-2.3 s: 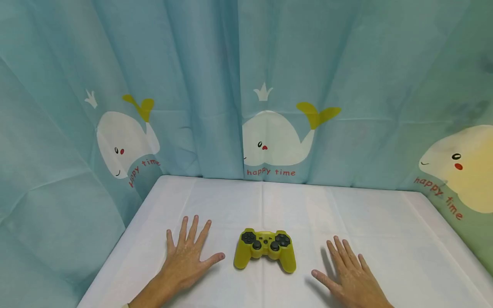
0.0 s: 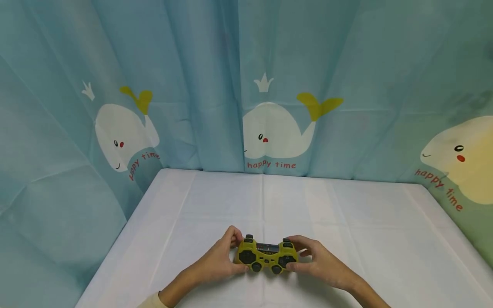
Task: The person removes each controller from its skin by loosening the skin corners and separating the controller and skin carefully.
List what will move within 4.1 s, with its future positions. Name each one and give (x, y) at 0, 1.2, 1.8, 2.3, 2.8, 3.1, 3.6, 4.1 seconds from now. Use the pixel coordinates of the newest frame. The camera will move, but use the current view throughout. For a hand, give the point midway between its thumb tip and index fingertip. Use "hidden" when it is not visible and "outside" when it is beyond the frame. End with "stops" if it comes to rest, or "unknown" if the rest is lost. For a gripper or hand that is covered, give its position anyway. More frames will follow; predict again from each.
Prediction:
left hand: (248, 255) (264, 255) stops
right hand: (284, 253) (275, 253) (276, 240) (271, 241) (277, 241) (280, 242) (277, 239) (280, 234)

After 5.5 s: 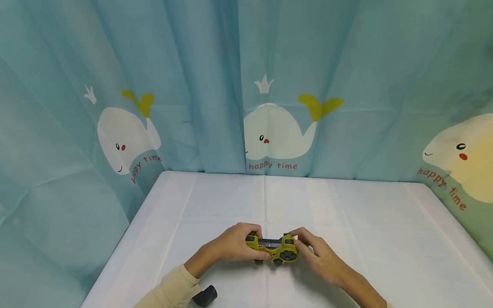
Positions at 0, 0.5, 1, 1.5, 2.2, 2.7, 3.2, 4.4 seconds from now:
right hand: (291, 239) (288, 237) (286, 229) (281, 252) (280, 250) (292, 253) (297, 255) (275, 246)

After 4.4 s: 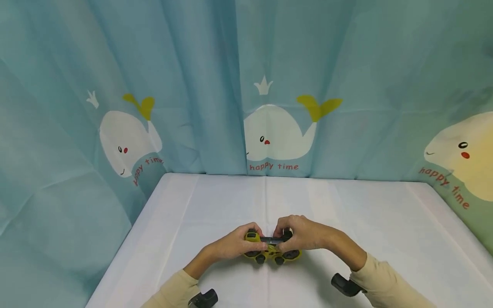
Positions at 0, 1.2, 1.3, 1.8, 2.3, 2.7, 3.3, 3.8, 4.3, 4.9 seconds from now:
left hand: (265, 243) (260, 236) (260, 236) (255, 230) (246, 240) (245, 244) (252, 235) (259, 249) stops
right hand: (276, 246) (263, 247) (263, 248) (265, 250) (266, 253) (267, 253) (265, 251) stops

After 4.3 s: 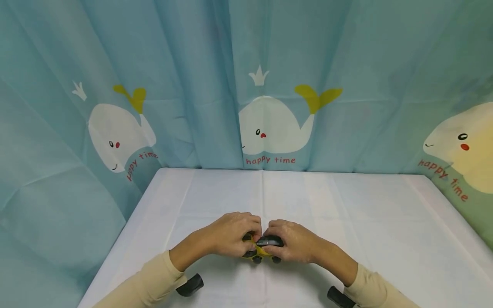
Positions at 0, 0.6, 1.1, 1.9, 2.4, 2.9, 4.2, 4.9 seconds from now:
yellow-green silicone controller skin: (262, 252) (263, 250) (261, 248) (257, 249) (259, 243) (271, 244) (273, 247) (269, 245)
left hand: (253, 245) (255, 242) (246, 241) (233, 244) (244, 216) (264, 237) stops
right hand: (263, 247) (263, 244) (263, 244) (263, 243) (263, 235) (290, 229) (301, 243) (284, 241)

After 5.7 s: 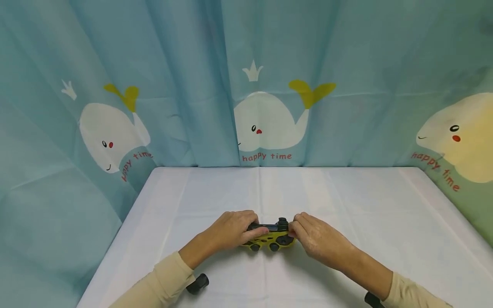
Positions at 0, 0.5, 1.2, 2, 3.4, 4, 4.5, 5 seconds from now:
black game controller: (267, 231) (267, 231) (267, 233) (266, 230) (264, 220) (265, 225) stops
left hand: (261, 233) (260, 230) (262, 232) (262, 228) (245, 232) (245, 233) (244, 240) (255, 230)
right hand: (292, 232) (296, 243) (294, 228) (291, 228) (290, 236) (285, 233) (288, 239) (281, 235)

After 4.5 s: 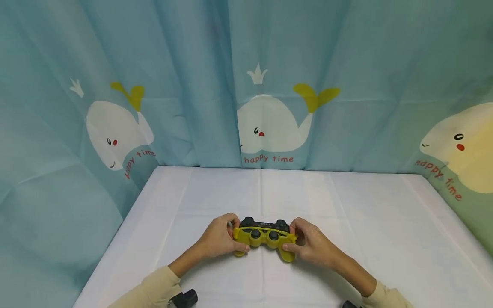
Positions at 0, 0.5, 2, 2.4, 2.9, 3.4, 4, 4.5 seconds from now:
black game controller: (264, 228) (265, 228) (264, 232) (264, 233) (261, 240) (262, 232) stops
yellow-green silicone controller skin: (264, 238) (264, 238) (264, 242) (263, 243) (261, 248) (261, 243) (264, 239) (262, 239)
left hand: (243, 241) (255, 232) (259, 237) (257, 239) (257, 241) (257, 236) (257, 230) (255, 243)
right hand: (287, 242) (281, 237) (276, 237) (276, 234) (271, 240) (269, 237) (271, 231) (270, 232)

